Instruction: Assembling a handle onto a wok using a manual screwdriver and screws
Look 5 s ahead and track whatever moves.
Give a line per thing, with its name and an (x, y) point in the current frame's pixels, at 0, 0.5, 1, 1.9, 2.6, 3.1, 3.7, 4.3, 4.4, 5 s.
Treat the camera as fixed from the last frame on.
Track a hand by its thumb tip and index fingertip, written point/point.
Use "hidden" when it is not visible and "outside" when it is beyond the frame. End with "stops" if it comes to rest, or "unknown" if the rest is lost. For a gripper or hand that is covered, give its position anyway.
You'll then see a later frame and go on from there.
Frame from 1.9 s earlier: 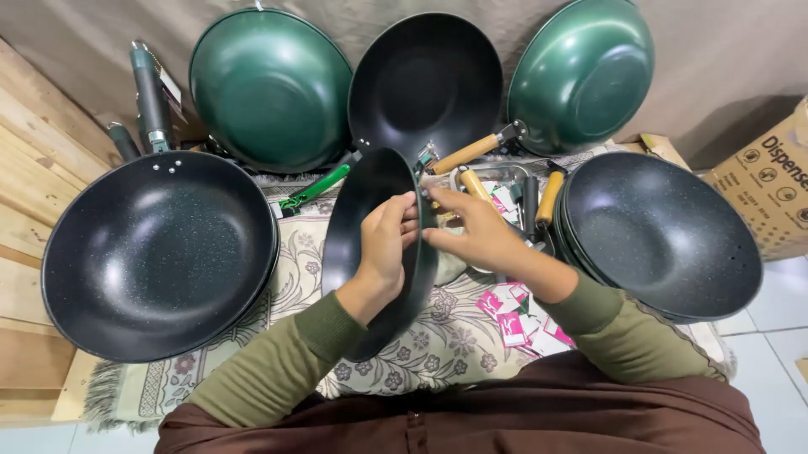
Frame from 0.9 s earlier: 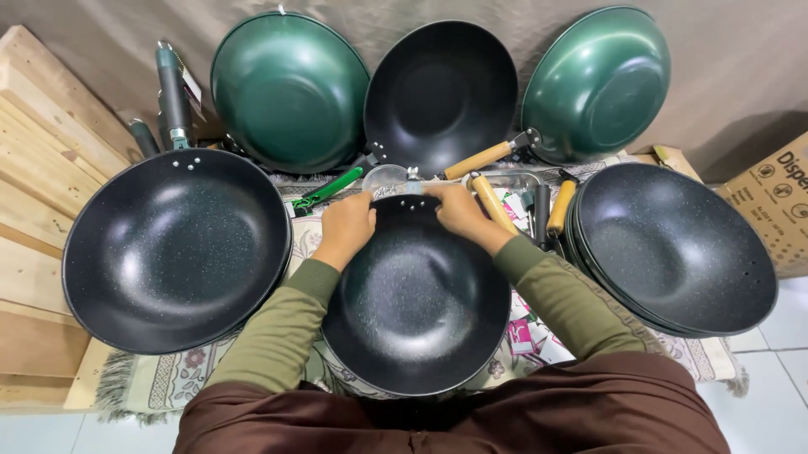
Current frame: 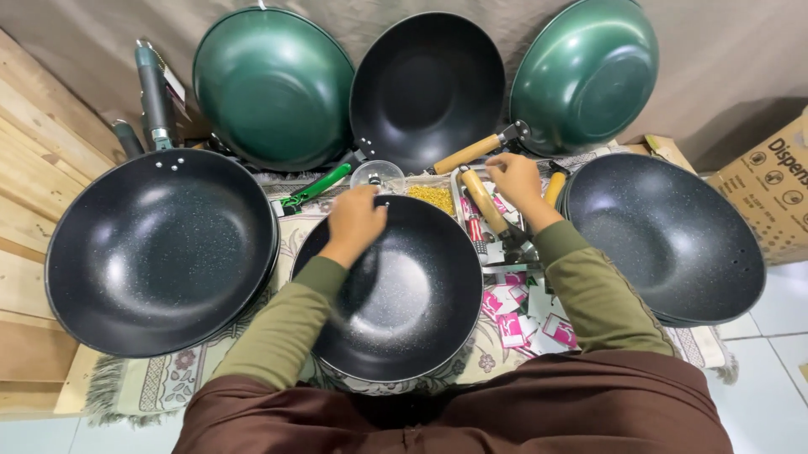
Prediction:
screwdriver with red flag-pattern handle: (475, 227) hidden hidden (380, 255) stops
left hand: (379, 207)/(376, 192) (470, 221)/(469, 218) (428, 217)/(433, 210) (380, 245)/(382, 240) (383, 262)/(376, 240) (384, 265)/(376, 238) (394, 276)/(374, 244) (392, 280)/(381, 255) (394, 278)/(379, 253) (394, 285)/(388, 257)
right hand: (492, 170)/(488, 164) (472, 221)/(480, 219) (469, 210)/(484, 203) (378, 257)/(381, 244) (377, 257)/(377, 248) (377, 255)/(376, 247) (376, 253)/(376, 248) (373, 256)/(381, 269) (372, 261)/(385, 271) (376, 268)/(388, 277)

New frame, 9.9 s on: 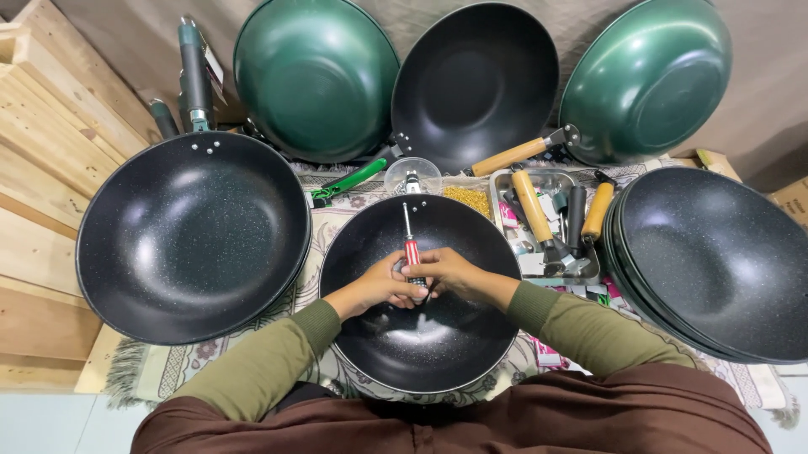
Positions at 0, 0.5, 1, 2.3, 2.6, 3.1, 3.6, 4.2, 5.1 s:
left hand: (432, 296)/(423, 257) (425, 289)/(416, 256) (426, 291)/(418, 256) (428, 292)/(419, 251) (426, 293)/(412, 249) (425, 293)/(413, 250) (423, 296)/(414, 247) (425, 300)/(410, 245) (423, 299)/(408, 243)

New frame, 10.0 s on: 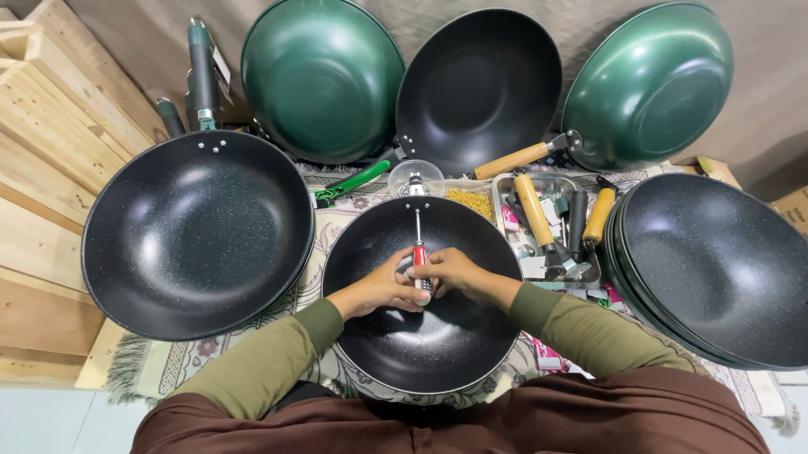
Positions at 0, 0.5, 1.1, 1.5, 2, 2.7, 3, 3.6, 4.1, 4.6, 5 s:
right hand: (410, 269)/(422, 278) (409, 271)/(420, 279) (410, 277)/(423, 285) (410, 271)/(419, 278) (415, 261)/(420, 271) (413, 258)/(420, 269) (415, 258)/(423, 267) (414, 261)/(421, 269) (414, 262)/(425, 269) (417, 255)/(425, 266) (418, 253)/(424, 264)

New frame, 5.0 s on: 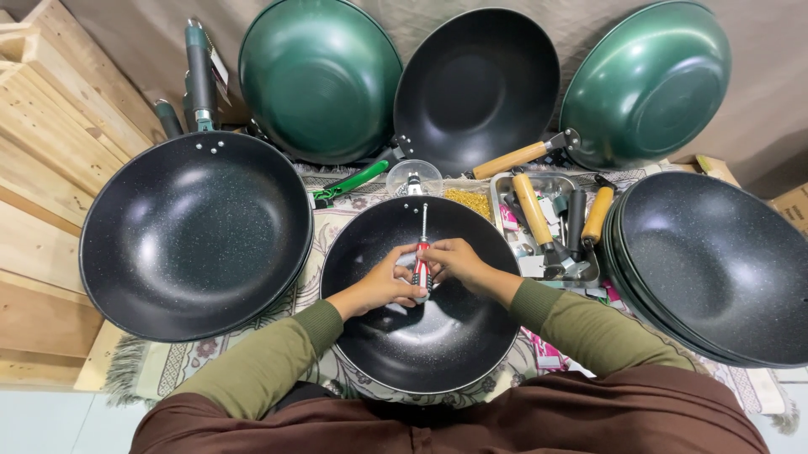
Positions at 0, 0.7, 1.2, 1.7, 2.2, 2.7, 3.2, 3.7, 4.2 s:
left hand: (426, 294)/(416, 247) (430, 291)/(419, 256) (428, 298)/(424, 261) (427, 302)/(421, 258) (428, 299)/(417, 258) (429, 298)/(420, 258) (429, 299)/(419, 256) (429, 295)/(420, 255) (429, 301)/(422, 261)

